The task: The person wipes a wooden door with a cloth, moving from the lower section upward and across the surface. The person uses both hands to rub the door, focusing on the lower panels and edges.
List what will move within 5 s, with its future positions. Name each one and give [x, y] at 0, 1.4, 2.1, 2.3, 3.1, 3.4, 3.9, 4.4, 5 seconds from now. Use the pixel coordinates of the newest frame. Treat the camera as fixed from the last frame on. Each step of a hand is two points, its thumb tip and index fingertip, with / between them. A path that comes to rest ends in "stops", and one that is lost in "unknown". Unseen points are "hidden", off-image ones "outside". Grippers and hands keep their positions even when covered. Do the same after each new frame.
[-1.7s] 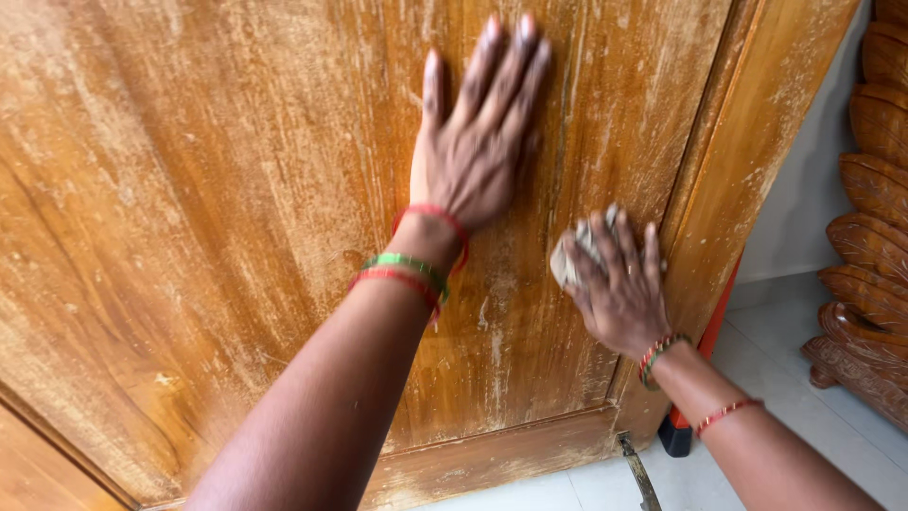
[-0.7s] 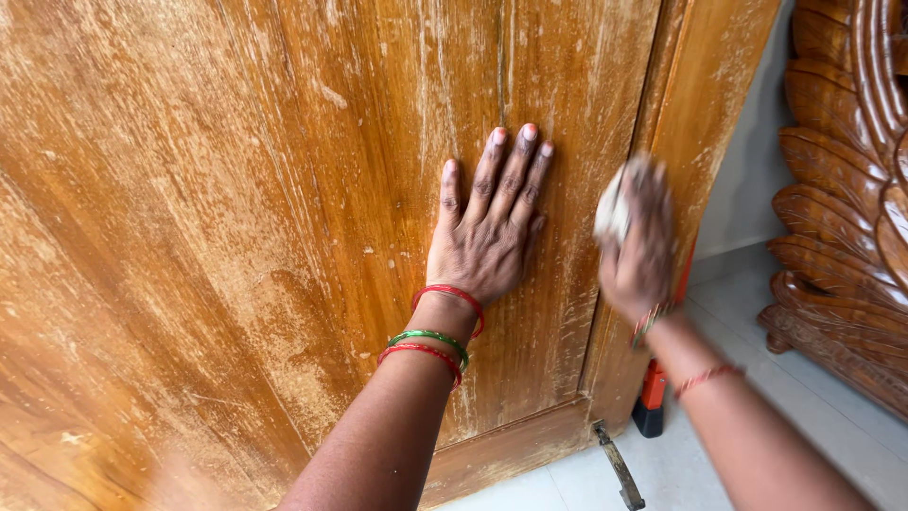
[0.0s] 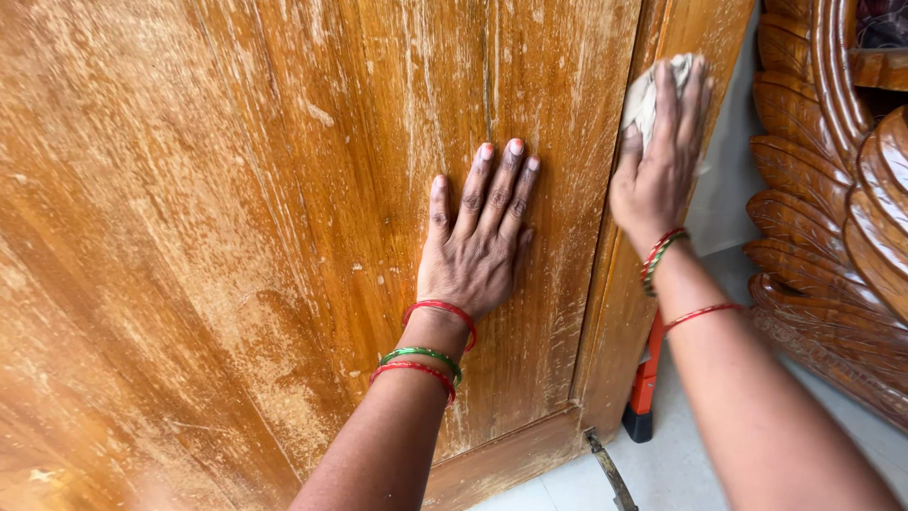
beige cloth: [655, 99] [643, 38] [618, 157] outside [571, 184] [559, 157] outside [405, 194] outside
left hand: [531, 229]/[530, 159] [516, 254]/[518, 184] [412, 87]/outside [409, 72]/outside [400, 116]/outside [405, 114]/outside [397, 101]/outside [231, 108]/outside [150, 95]/outside
right hand: [640, 121]/[667, 71] [614, 78]/outside [602, 182]/[637, 127] outside [556, 204]/[598, 151] [554, 188]/[557, 125] outside [369, 256]/[351, 188] outside

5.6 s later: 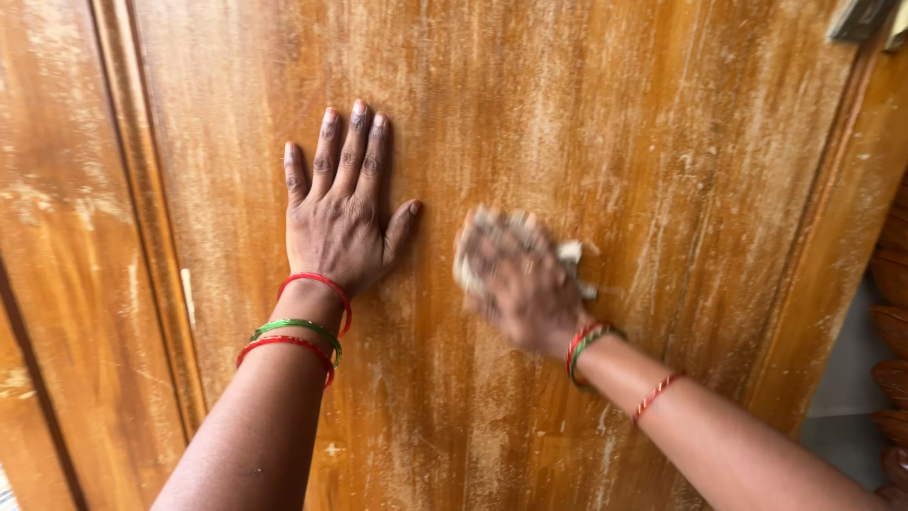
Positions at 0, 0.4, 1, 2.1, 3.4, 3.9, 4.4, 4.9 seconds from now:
beige cloth: [508, 258] [464, 292] [389, 179] [277, 179] [201, 360] [141, 307] [76, 381] [8, 312]
left hand: [413, 202]/[375, 116] [365, 253]/[318, 176] [328, 318]/[284, 246] [288, 410]/[255, 339] [161, 446]/[114, 377] outside/[70, 497] outside outside
right hand: [469, 300]/[463, 241] [444, 318]/[400, 295] [354, 220]/[348, 154] [237, 217]/[209, 144] [177, 386]/[167, 373] [123, 311]/[88, 322] [64, 423]/[10, 407] outside

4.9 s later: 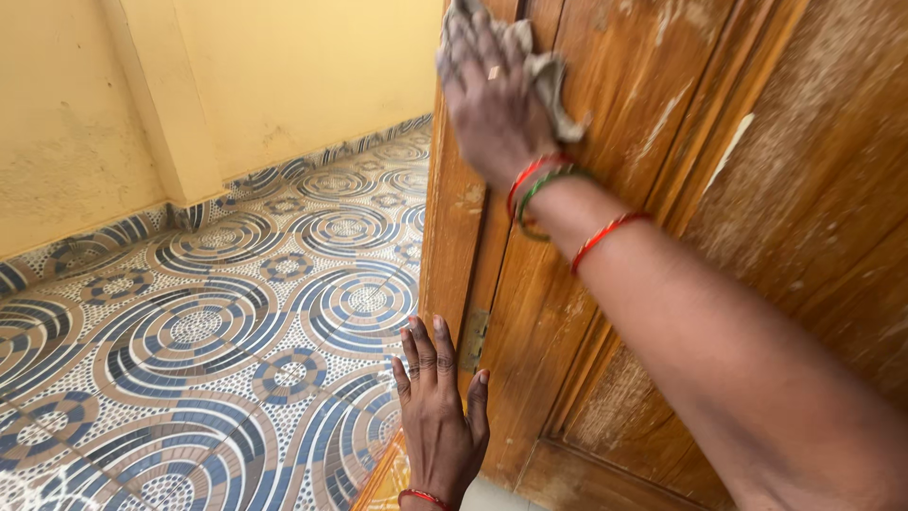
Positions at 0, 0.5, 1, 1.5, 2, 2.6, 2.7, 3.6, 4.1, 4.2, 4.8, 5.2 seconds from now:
beige cloth: [504, 64] [505, 130] [461, 303] outside [576, 158] [709, 101] [772, 80] outside outside outside outside hidden
left hand: [480, 372]/[431, 321] [456, 382]/[400, 331] [444, 389]/[384, 333] [488, 380]/[419, 319] [554, 353]/[491, 269] [714, 372]/[663, 256] [729, 382]/[684, 259] [892, 355]/outside outside outside outside outside
right hand: [477, 93]/[443, 46] [482, 152]/[451, 111] [446, 321]/[440, 300] outside [565, 191]/[506, 174] [690, 114]/[664, 109] [742, 75]/[707, 75] outside outside outside outside unknown

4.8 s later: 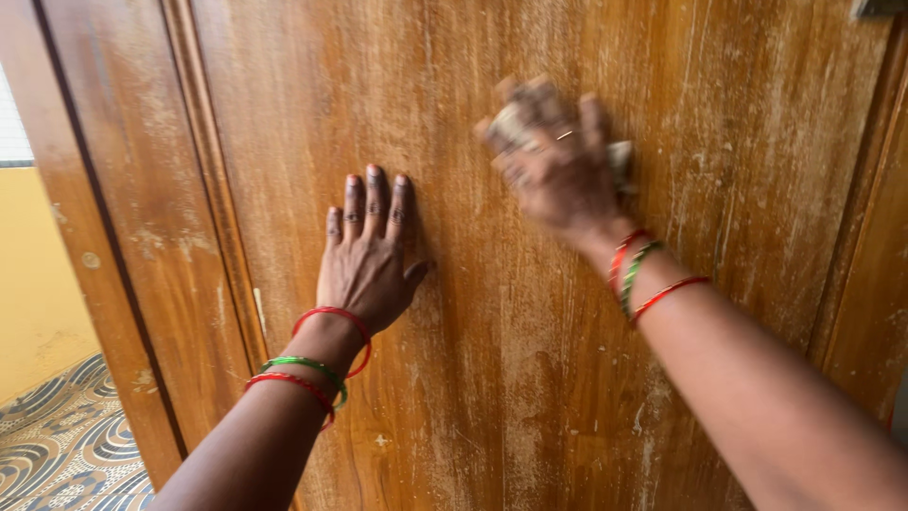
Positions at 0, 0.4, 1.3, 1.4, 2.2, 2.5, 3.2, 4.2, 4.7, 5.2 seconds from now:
beige cloth: [542, 128] [806, 83] [793, 79] [873, 97] [864, 124] outside [883, 216] [878, 308] [704, 346] [818, 343]
left hand: [428, 267]/[401, 177] [450, 251]/[397, 150] [592, 229]/[551, 138] [593, 229]/[554, 138] [684, 257]/[662, 180] [684, 257]/[662, 182] [683, 262]/[660, 190] [686, 287]/[664, 218] [691, 283]/[679, 220] [712, 308]/[686, 231]
right hand: [507, 159]/[482, 129] [787, 105]/[856, 37] [777, 100]/[792, 47] [861, 117]/outside [854, 148]/[875, 99] outside [863, 240]/[863, 202] [865, 315]/[879, 288] [685, 364]/[664, 340] [775, 353]/[823, 326]

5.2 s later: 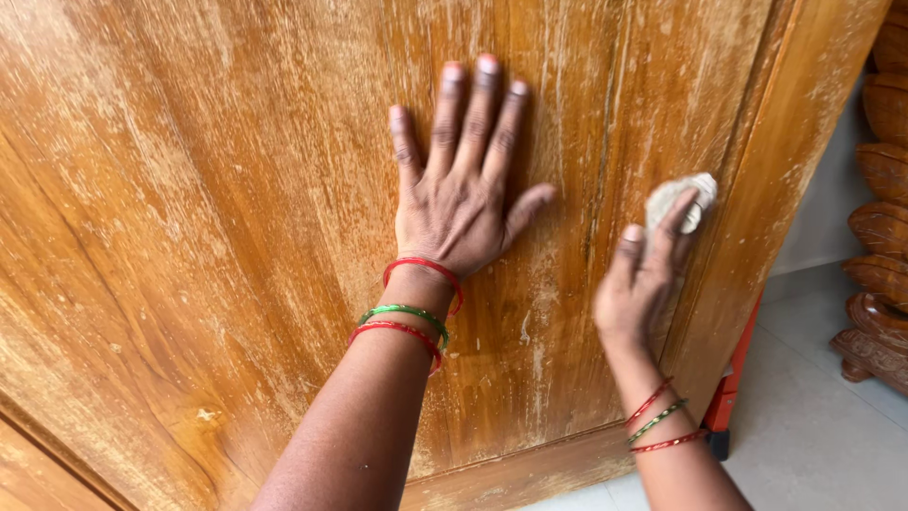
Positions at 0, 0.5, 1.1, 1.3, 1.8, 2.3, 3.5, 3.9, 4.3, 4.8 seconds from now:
beige cloth: [678, 206] [542, 219] [451, 185] [191, 167] [455, 227] [240, 233] [181, 235] [232, 270] [55, 318] [35, 306]
left hand: [556, 187]/[516, 79] [542, 212]/[568, 144] [450, 237]/[476, 164] [231, 174]/[159, 120] [473, 269]/[500, 227] [301, 224]/[245, 193] [246, 235]/[187, 189] [273, 304]/[264, 246] [79, 301]/outside [88, 305]/[20, 268]
right hand: [634, 226]/[685, 184] [610, 194]/[629, 147] [575, 209]/[609, 151] [573, 204]/[608, 145] [567, 210]/[603, 150] [567, 206]/[600, 148] [373, 226]/[378, 169] [290, 266]/[261, 213] stops

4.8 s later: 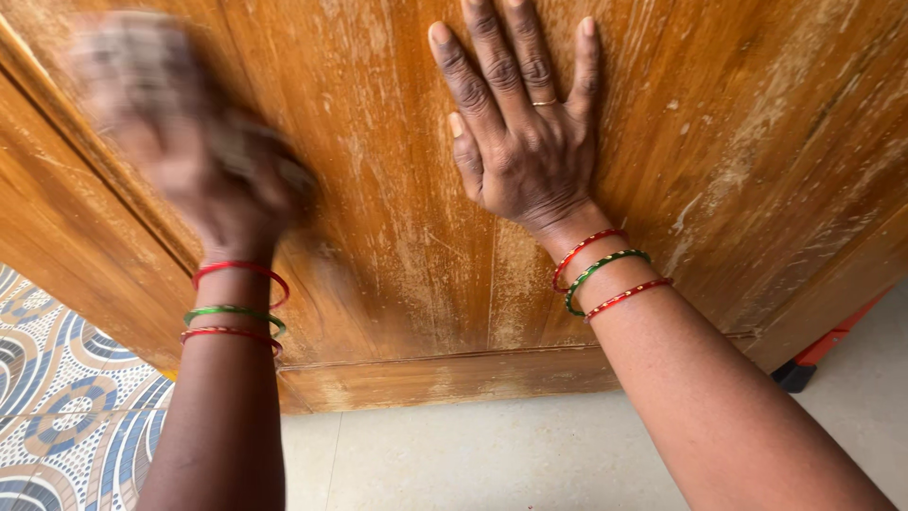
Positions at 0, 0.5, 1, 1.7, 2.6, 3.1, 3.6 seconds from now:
beige cloth: [177, 102] [354, 143] [131, 163] [146, 158] [180, 246] [156, 256] [149, 187]
left hand: [227, 113]/[163, 53] [378, 168]/[383, 115] [172, 160]/[87, 119] [197, 153]/[107, 109] [225, 243]/[142, 213] [189, 247]/[103, 228] [200, 222]/[139, 187]
right hand: [458, 107]/[440, 30] [463, 111]/[446, 32] [462, 112]/[443, 33] [406, 117]/[399, 42] [316, 130]/[275, 59] [305, 135]/[272, 61] [306, 137]/[269, 57]

